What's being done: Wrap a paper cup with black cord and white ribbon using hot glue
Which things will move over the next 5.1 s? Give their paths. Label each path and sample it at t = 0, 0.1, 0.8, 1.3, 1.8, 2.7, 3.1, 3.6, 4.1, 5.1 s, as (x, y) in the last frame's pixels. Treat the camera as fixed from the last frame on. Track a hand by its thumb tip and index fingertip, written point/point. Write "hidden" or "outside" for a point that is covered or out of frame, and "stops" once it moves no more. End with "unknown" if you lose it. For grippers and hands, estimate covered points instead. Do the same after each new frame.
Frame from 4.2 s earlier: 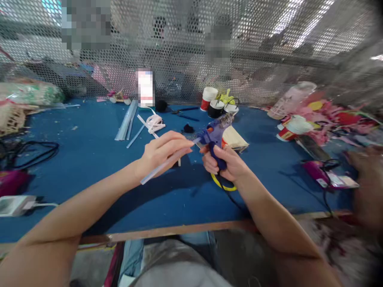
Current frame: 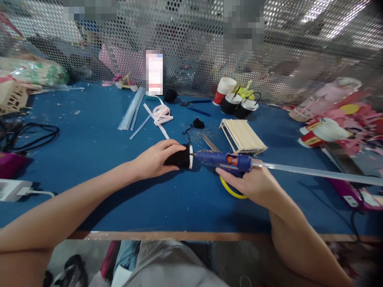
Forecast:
blue hot glue gun: (227, 162) (228, 163) (227, 166) (228, 166) (229, 163) (229, 167) (229, 165) (227, 159) (234, 141) (250, 135)
long translucent glue stick: (317, 173) (315, 173) (311, 182) (312, 182) (315, 180) (315, 182) (315, 180) (318, 175) (286, 132) (272, 134)
right hand: (220, 167)/(220, 169) (223, 168)/(219, 170) (222, 171)/(220, 174) (224, 168)/(220, 171) (225, 167)/(220, 168) (234, 174)/(220, 177) (233, 171)/(219, 173) (222, 166)/(220, 166) (226, 152)/(228, 150) (199, 149)/(197, 160)

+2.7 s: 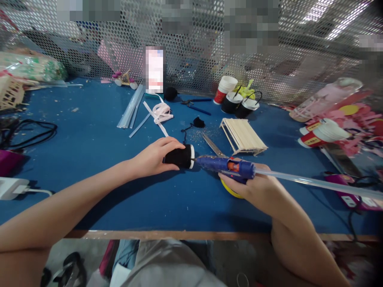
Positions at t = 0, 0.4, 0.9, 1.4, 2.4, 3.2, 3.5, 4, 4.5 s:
blue hot glue gun: (230, 167) (230, 164) (228, 159) (236, 140) (252, 134) stops
long translucent glue stick: (317, 183) (318, 181) (320, 176) (287, 132) (272, 133) stops
paper cup wrapped in black cord: (181, 156) (180, 156) (182, 160) (181, 158) (178, 156) (185, 164) (183, 167) (187, 172) (189, 173)
loose black cord: (197, 124) (197, 124) (197, 124) (197, 124) (197, 124) (201, 133) stops
left hand: (178, 167)/(185, 149) (179, 167)/(185, 148) (178, 168)/(186, 153) (178, 168)/(185, 151) (177, 170)/(182, 146) (185, 169)/(187, 149) (185, 163)/(184, 156) (187, 171)/(187, 161) (186, 177)/(189, 159)
right hand: (234, 174)/(220, 177) (234, 171)/(219, 173) (222, 166)/(220, 166) (227, 152)/(229, 149) (199, 149)/(197, 159) (203, 143)/(201, 147) (218, 135)/(217, 141) (215, 134)/(219, 144) (205, 139)/(211, 149)

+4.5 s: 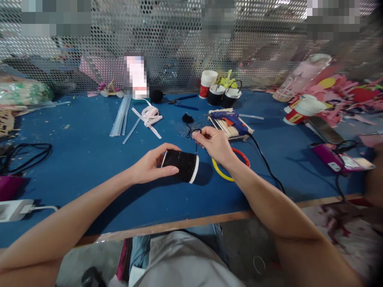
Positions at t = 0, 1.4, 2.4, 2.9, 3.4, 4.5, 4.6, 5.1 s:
blue hot glue gun: (233, 120) (233, 120) (233, 120) (233, 120) hidden (221, 124) (215, 133) (209, 148)
long translucent glue stick: (251, 116) (251, 116) (251, 116) (251, 116) (251, 116) (268, 112) (288, 126) (294, 143)
paper cup wrapped in black cord: (181, 166) (178, 153) (179, 147) (185, 162) (179, 157) (172, 152) (172, 152) (167, 150)
loose black cord: (190, 129) (187, 127) (187, 126) (187, 126) (185, 121) stops
left hand: (178, 170)/(180, 154) (176, 160)/(175, 142) (184, 156)/(181, 137) (190, 174)/(188, 147) (183, 167)/(185, 146) (176, 159)/(176, 141) (175, 158)/(175, 142) (172, 152)/(170, 142)
right hand: (192, 133)/(199, 142) (184, 139)/(190, 145) (197, 132)/(195, 136) (198, 125)/(183, 136) (210, 117)/(207, 125) (212, 138)/(214, 137) (207, 145)/(207, 144) (207, 155)/(208, 156)

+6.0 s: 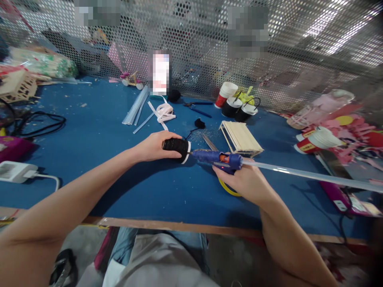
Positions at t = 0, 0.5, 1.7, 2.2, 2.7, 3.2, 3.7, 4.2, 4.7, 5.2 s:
blue hot glue gun: (220, 159) (224, 157) (227, 155) (228, 153) (224, 153) (219, 161) (220, 162) (219, 162) (252, 127) (241, 131)
long translucent glue stick: (311, 175) (313, 174) (315, 161) (314, 159) (314, 164) (309, 178) (308, 179) (309, 179) (336, 126) (275, 134)
right hand: (221, 166)/(214, 164) (225, 165)/(215, 165) (224, 161)/(221, 167) (221, 162)/(223, 171) (222, 163)/(218, 166) (219, 166)/(215, 168) (219, 169)/(216, 170) (218, 169)/(215, 170) (242, 133)/(246, 138) (244, 134)/(249, 137)

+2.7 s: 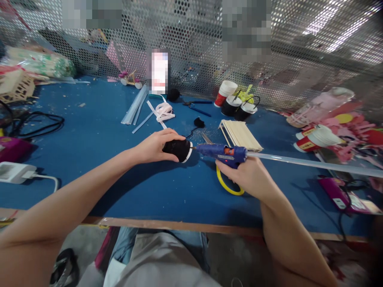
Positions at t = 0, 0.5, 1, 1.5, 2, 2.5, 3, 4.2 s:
blue hot glue gun: (224, 152) (219, 160) (219, 162) (219, 161) (252, 126) (241, 130) (254, 139) (254, 139)
long translucent glue stick: (314, 163) (309, 178) (308, 178) (309, 178) (336, 124) (275, 133) (273, 139) (273, 139)
paper cup wrapped in black cord: (178, 150) (177, 148) (177, 148) (177, 148) (178, 147) (180, 148) (190, 160) (187, 170)
loose black cord: (198, 124) (198, 124) (198, 124) (198, 124) (198, 124) (198, 124) (198, 124) (204, 132)
left hand: (179, 160)/(186, 140) (180, 155)/(182, 137) (180, 154)/(181, 139) (180, 153)/(180, 139) (181, 154)/(183, 137) (183, 158)/(186, 139) (187, 174)/(200, 153) (188, 187)/(192, 161)
right hand: (221, 162)/(218, 166) (219, 166)/(215, 168) (219, 168)/(216, 169) (218, 168)/(215, 170) (242, 132)/(245, 137) (243, 133)/(249, 136) (197, 136)/(187, 151) (209, 135)/(212, 143)

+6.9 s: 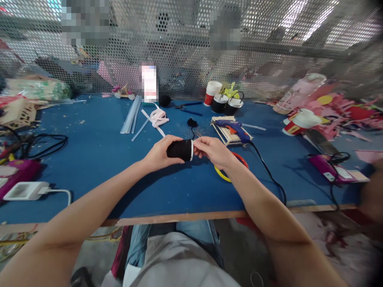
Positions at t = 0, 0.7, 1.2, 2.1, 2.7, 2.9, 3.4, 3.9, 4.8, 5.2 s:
blue hot glue gun: (235, 128) (235, 128) (233, 123) (224, 143) (219, 151) (218, 152) (218, 156) (217, 156) (220, 153) (220, 152)
long translucent glue stick: (254, 127) (259, 119) (261, 115) (293, 138) (285, 146) (285, 149) (287, 161) (287, 165) (289, 158) (289, 157)
paper cup wrapped in black cord: (181, 150) (178, 153) (180, 155) (180, 158) (180, 156) (179, 156) (178, 155) (178, 154) (181, 156) (181, 156)
left hand: (184, 162)/(183, 141) (178, 164)/(188, 139) (178, 167)/(191, 140) (179, 169)/(185, 150) (177, 165)/(185, 148) (178, 164)/(185, 148) (178, 165)/(185, 146) (178, 165)/(184, 145) (179, 163)/(186, 148) (178, 163)/(187, 148)
right hand: (192, 142)/(194, 150) (228, 116)/(226, 121) (235, 132)/(237, 128) (216, 155)/(230, 163) (217, 159)/(216, 163) (217, 160)/(213, 162) (215, 164)/(221, 166) (216, 164)/(219, 165) (218, 160)/(217, 163) (218, 159)/(218, 162)

